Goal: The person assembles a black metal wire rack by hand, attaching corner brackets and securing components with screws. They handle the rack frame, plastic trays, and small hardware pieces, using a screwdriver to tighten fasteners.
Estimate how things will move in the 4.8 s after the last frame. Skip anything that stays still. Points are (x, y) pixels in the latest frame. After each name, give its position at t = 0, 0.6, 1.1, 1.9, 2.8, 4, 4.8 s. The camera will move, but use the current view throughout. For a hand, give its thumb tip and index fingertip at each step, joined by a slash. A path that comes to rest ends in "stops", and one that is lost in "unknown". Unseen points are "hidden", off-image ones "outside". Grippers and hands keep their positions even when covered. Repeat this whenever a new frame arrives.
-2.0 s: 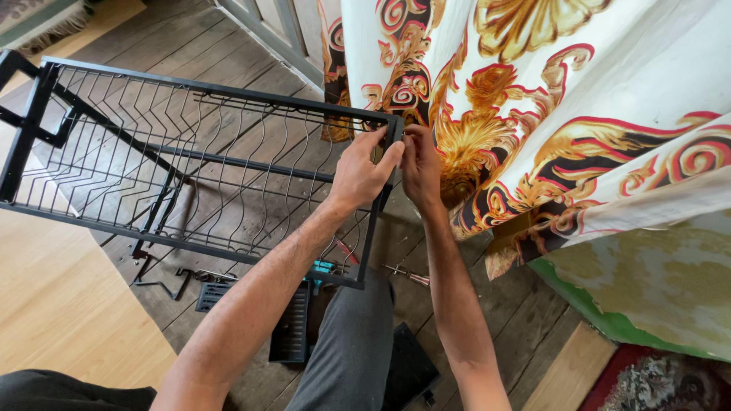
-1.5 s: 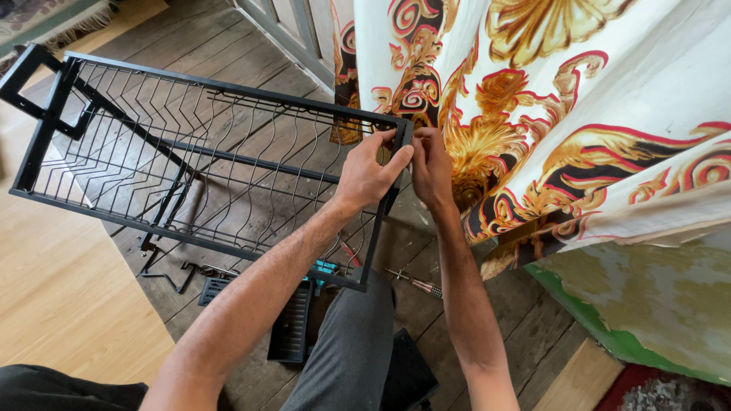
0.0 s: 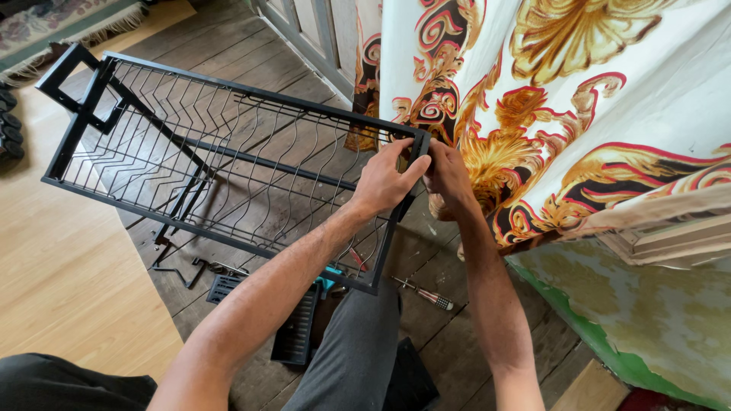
black metal wire dish rack: (238, 171) (235, 172) (227, 171) (212, 172) (218, 171) (217, 172) (226, 169)
right hand: (432, 141)/(422, 158) (432, 145)/(424, 157) (431, 159)/(433, 147) (434, 163)/(432, 150) (437, 164)/(432, 148) (433, 152)/(426, 160) (427, 162)/(424, 134)

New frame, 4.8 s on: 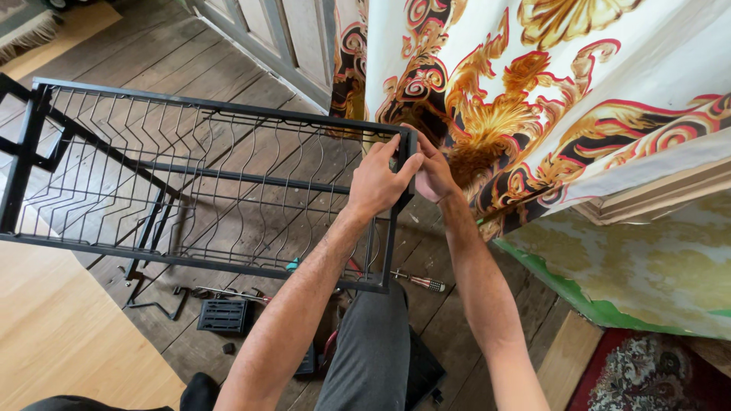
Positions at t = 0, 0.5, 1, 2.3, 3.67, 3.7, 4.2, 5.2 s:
black metal wire dish rack: (211, 183) (213, 182) (219, 178) (200, 168) (206, 153) (206, 156) (202, 160) (206, 153)
left hand: (420, 159)/(396, 136) (418, 159)/(393, 138) (416, 159)/(391, 138) (386, 175)/(377, 146) (386, 176)/(378, 146) (386, 176)/(378, 147) (385, 182)/(375, 149) (389, 180)/(376, 171)
right hand: (414, 153)/(406, 127) (412, 152)/(404, 136) (419, 148)/(403, 139) (397, 147)/(382, 148) (395, 159)/(397, 151) (396, 159)/(399, 151) (394, 163)/(387, 142) (361, 139)/(378, 138)

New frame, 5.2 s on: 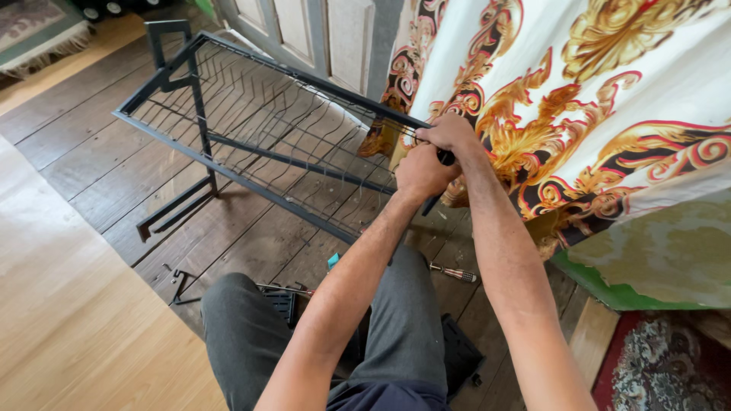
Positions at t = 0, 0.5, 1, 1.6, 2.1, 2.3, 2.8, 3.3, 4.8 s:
black metal wire dish rack: (280, 146) (286, 151) (292, 156) (280, 163) (284, 161) (289, 159) (286, 162) (293, 159) (300, 160)
left hand: (463, 167)/(444, 160) (465, 170)/(447, 156) (329, 152)/(315, 137) (339, 142)/(326, 154) (348, 136)/(335, 150) (351, 135)/(339, 150) (351, 135)/(339, 152) (352, 134)/(340, 150) (259, 129)/(242, 152)
right hand: (417, 135)/(430, 134) (419, 136)/(430, 131) (416, 135)/(428, 132) (426, 136)/(436, 131) (431, 114)/(438, 109) (430, 109)/(439, 102) (427, 96)/(436, 99) (352, 110)/(349, 88) (374, 106)/(368, 95)

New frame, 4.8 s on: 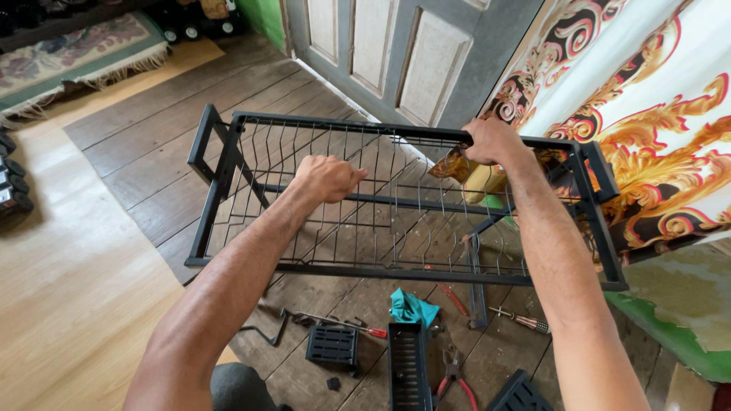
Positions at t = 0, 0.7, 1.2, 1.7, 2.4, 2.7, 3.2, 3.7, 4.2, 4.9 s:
black metal wire dish rack: (394, 200) (409, 205) (405, 201) (420, 203) (410, 205) (409, 207) (408, 210) (396, 206) (411, 200) (421, 205)
left hand: (368, 170)/(343, 190) (373, 171)/(355, 180) (370, 172)/(353, 182) (252, 144)/(204, 99) (241, 152)/(222, 131) (237, 154)/(217, 132) (241, 151)/(221, 132) (241, 158)/(215, 133) (246, 155)/(217, 123) (250, 159)/(220, 126)
right hand: (469, 151)/(462, 140) (401, 167)/(405, 144) (394, 171)/(394, 135) (395, 168)/(394, 137) (394, 168)/(390, 137) (396, 171)/(394, 138) (389, 165)/(401, 144) (269, 144)/(254, 123) (263, 117)/(262, 100) (268, 125)/(279, 134)

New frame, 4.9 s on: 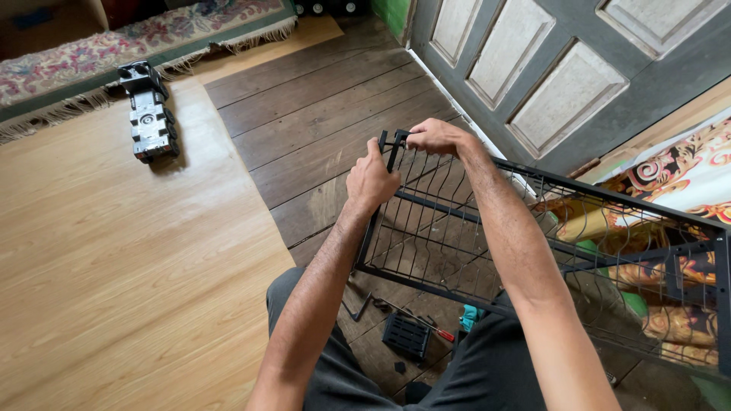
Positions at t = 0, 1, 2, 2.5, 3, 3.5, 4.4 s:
right hand: (407, 142)/(412, 150) (410, 151)/(409, 131) (407, 148)/(408, 136) (404, 130)/(410, 117) (405, 146)/(395, 146) (405, 153)/(403, 155) (409, 147)/(400, 146)

